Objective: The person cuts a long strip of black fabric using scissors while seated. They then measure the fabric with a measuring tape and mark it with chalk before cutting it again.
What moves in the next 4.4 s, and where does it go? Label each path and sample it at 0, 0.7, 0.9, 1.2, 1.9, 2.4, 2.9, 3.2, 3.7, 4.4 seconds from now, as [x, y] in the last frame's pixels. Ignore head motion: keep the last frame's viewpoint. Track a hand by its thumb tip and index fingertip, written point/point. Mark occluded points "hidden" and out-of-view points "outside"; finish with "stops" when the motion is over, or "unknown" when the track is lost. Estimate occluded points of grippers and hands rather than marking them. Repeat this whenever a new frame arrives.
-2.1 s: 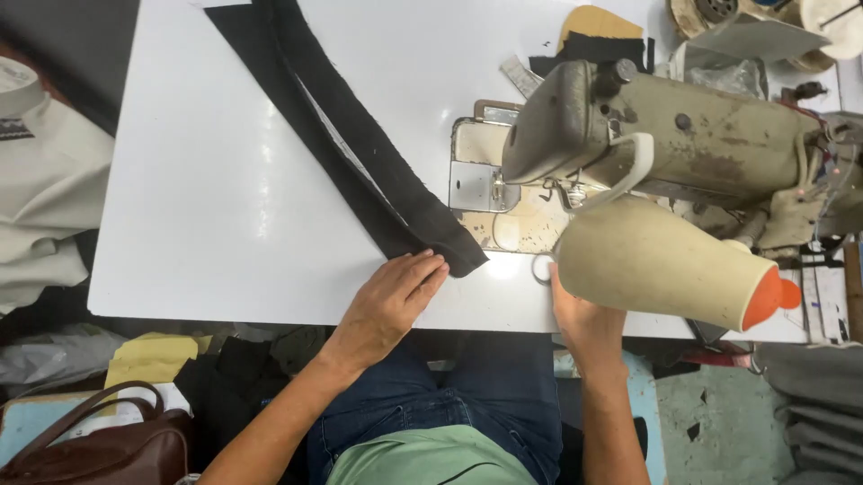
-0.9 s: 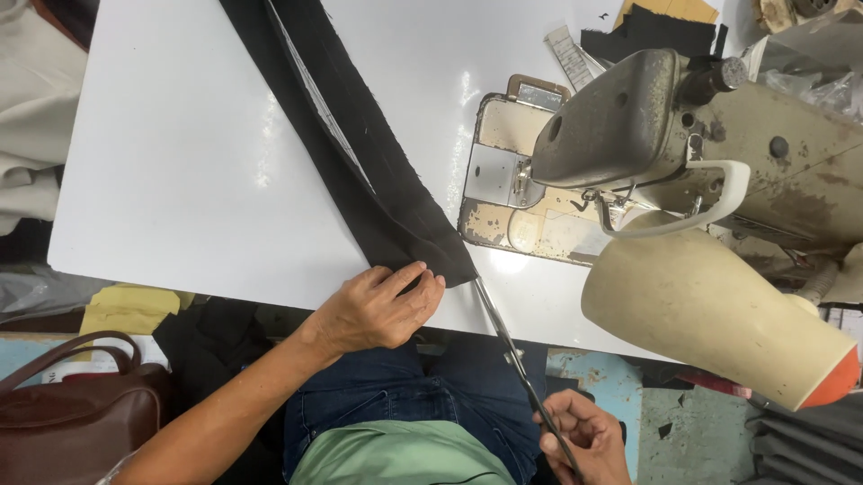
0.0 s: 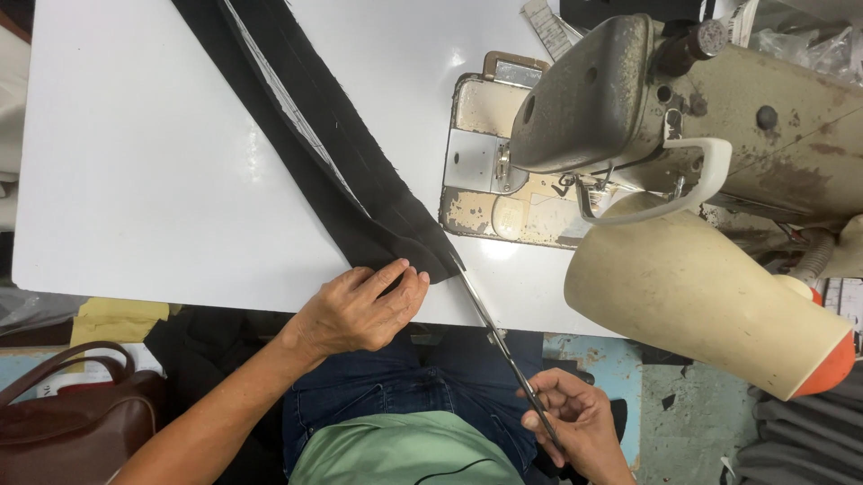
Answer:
black fabric collar strip: [301, 119] [305, 121] [306, 123] [308, 127] [309, 127] [310, 130] [306, 127] [305, 129] [315, 121] [278, 133]
large tailor scissors: [500, 342] [502, 343] [502, 343] [503, 343] [503, 332] [497, 324] [499, 330] [497, 328] [497, 337] [488, 343]
left hand: [418, 276]/[421, 281] [415, 274]/[423, 280] [416, 273]/[422, 281] [417, 277]/[421, 281] [412, 278]/[421, 285] [416, 283]/[421, 287] [415, 283]/[419, 287] [417, 296]/[419, 297] [414, 261]/[408, 259] [407, 269]/[395, 241]
right hand: [522, 411]/[525, 396] [531, 408]/[523, 392] [527, 410]/[523, 394] [526, 412]/[524, 395] [527, 399]/[523, 380] [516, 390]/[517, 373] [519, 396]/[520, 378] [521, 395]/[521, 381] [524, 403]/[522, 388] [515, 412]/[507, 396]

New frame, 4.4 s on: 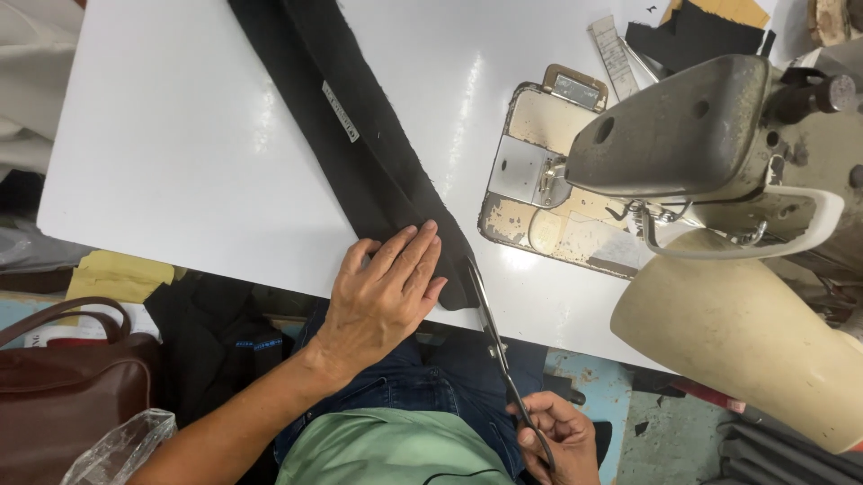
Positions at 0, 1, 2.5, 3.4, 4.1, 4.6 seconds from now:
black fabric collar strip: [337, 115] [320, 116] [323, 112] [323, 111] [325, 108] [317, 114]
large tailor scissors: [500, 353] [497, 345] [490, 331] [486, 317] stops
left hand: [442, 270]/[437, 241] [444, 284]/[421, 236] [442, 284]/[421, 240] [439, 286]/[419, 242] [414, 246]/[406, 238] [422, 251]/[383, 199]
right hand: [521, 425]/[513, 407] [521, 418]/[517, 397] [510, 399]/[509, 380] [507, 382]/[505, 368] stops

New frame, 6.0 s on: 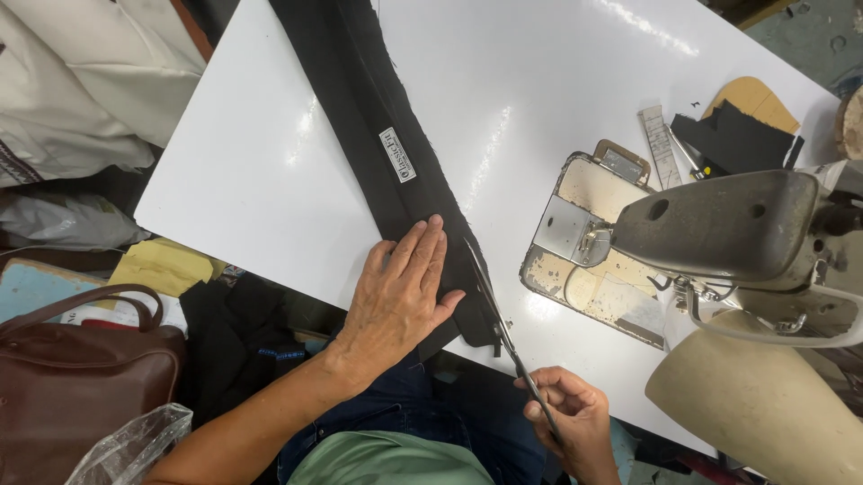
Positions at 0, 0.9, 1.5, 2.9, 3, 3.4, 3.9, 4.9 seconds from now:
black fabric collar strip: [392, 158] [391, 156] [395, 162] [397, 176] [398, 176] [398, 176] [396, 177] [402, 206]
large tailor scissors: [503, 331] [494, 312] [493, 320] [485, 318] [485, 318] [484, 313] [479, 301] [478, 312]
left hand: [463, 288]/[441, 235] [461, 288]/[440, 235] [460, 296]/[441, 241] [440, 262]/[422, 210] [440, 262]/[422, 210] [440, 264]/[422, 212] [439, 263]/[421, 211] [430, 266]/[428, 242]
right hand: [523, 401]/[519, 386] [513, 384]/[511, 368] [506, 394]/[508, 379] [493, 386]/[493, 373] [493, 387]/[493, 372] [495, 382]/[493, 367] [484, 369]/[485, 355] [482, 380]/[485, 367]

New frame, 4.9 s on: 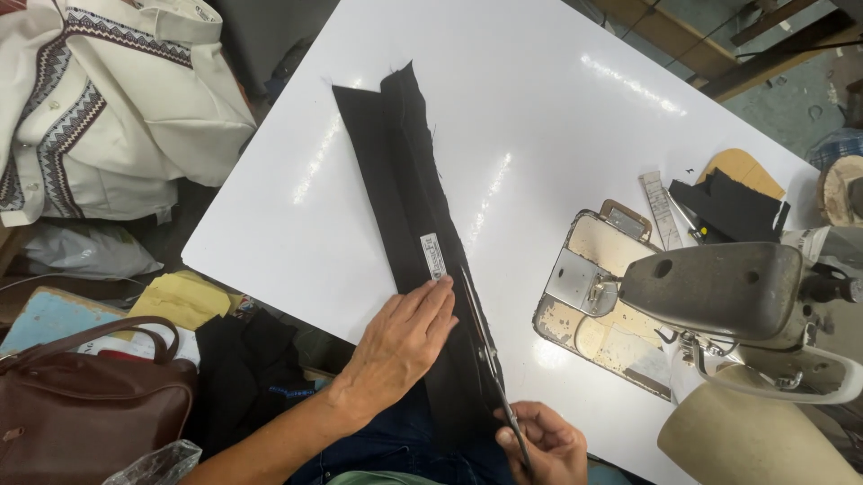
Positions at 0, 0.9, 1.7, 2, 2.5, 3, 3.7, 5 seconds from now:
black fabric collar strip: [427, 257] [429, 257] [430, 258] [430, 260] [438, 296] stops
large tailor scissors: [491, 358] [491, 350] [485, 330] [482, 320] [489, 360] [491, 365] [486, 344] [478, 315]
left hand: [452, 314]/[451, 292] [450, 296]/[435, 243] [449, 299]/[435, 246] [449, 300]/[436, 248] [443, 308]/[445, 285] [446, 290]/[428, 235] stops
right hand: [495, 428]/[497, 414] [502, 417]/[499, 404] [495, 394]/[492, 383] [489, 385]/[488, 373] [496, 430]/[497, 417] [499, 436]/[499, 422] [493, 411]/[492, 400] [486, 375]/[484, 370]

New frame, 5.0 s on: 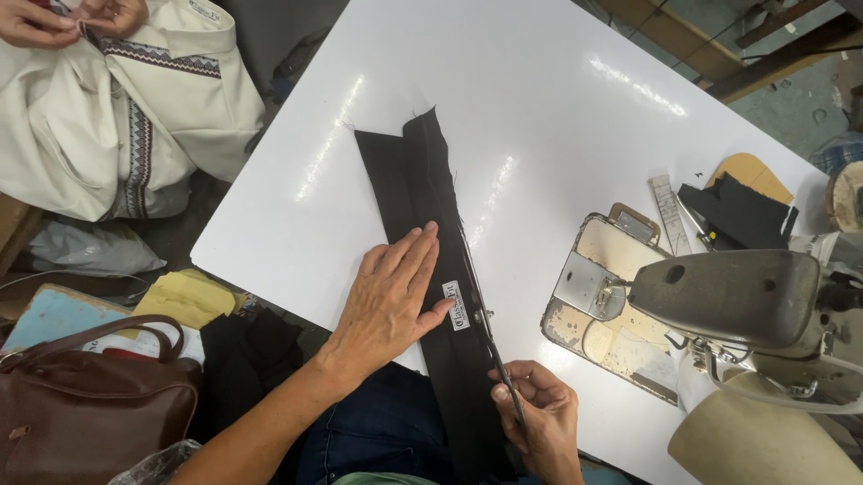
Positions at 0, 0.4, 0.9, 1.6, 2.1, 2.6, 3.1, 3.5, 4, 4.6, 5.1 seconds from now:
black fabric collar strip: [450, 306] [448, 307] [469, 350] stops
large tailor scissors: [485, 321] [484, 314] [500, 361] [502, 357] [502, 345] [500, 340] [495, 322] [496, 322] [494, 324] [497, 320] [495, 308]
left hand: [453, 298]/[437, 242] [454, 297]/[438, 241] [430, 283]/[451, 270] [465, 291]/[448, 226] [465, 296]/[444, 222] [466, 296]/[444, 223] [466, 297]/[444, 225] [466, 289]/[446, 222] [447, 258]/[441, 210] [454, 259]/[430, 194] [455, 258]/[431, 195]
right hand: [494, 383]/[491, 377] [491, 378]/[493, 372] [508, 429]/[507, 417] [513, 429]/[510, 413] [517, 412]/[510, 400] [508, 409]/[507, 395] [506, 386]/[503, 377] [505, 386]/[504, 376] [500, 390]/[503, 380] [516, 383]/[508, 375] [505, 373]/[503, 364]

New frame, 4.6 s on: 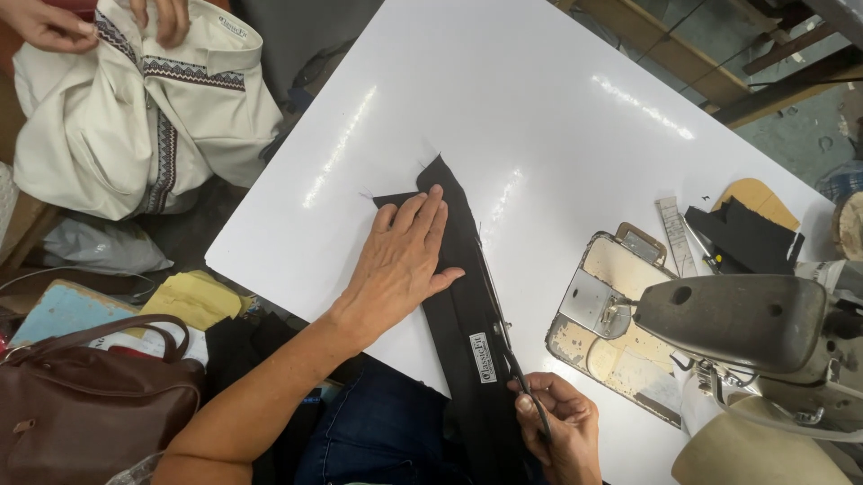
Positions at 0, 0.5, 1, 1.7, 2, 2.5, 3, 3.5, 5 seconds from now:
black fabric collar strip: [476, 357] [477, 356] [475, 358] [474, 358] [474, 357] [475, 357] [475, 358] [474, 359] [485, 432]
large tailor scissors: [503, 331] [501, 320] [497, 307] [492, 295] [493, 286] [493, 288] [495, 288] [494, 275] [499, 358]
left hand: [463, 269]/[442, 205] [464, 268]/[443, 205] [463, 270]/[442, 206] [462, 271]/[440, 208] [462, 272]/[440, 208] [462, 271]/[440, 208] [460, 273]/[441, 208] [460, 278]/[434, 199] [475, 354]/[453, 270]
right hand: [520, 395]/[512, 387] [509, 384]/[507, 375] [506, 367]/[505, 363] [506, 352]/[503, 349] [502, 345]/[501, 344] [503, 347]/[502, 345] [511, 346]/[511, 341] [513, 331]/[514, 327] [507, 425]/[504, 415]

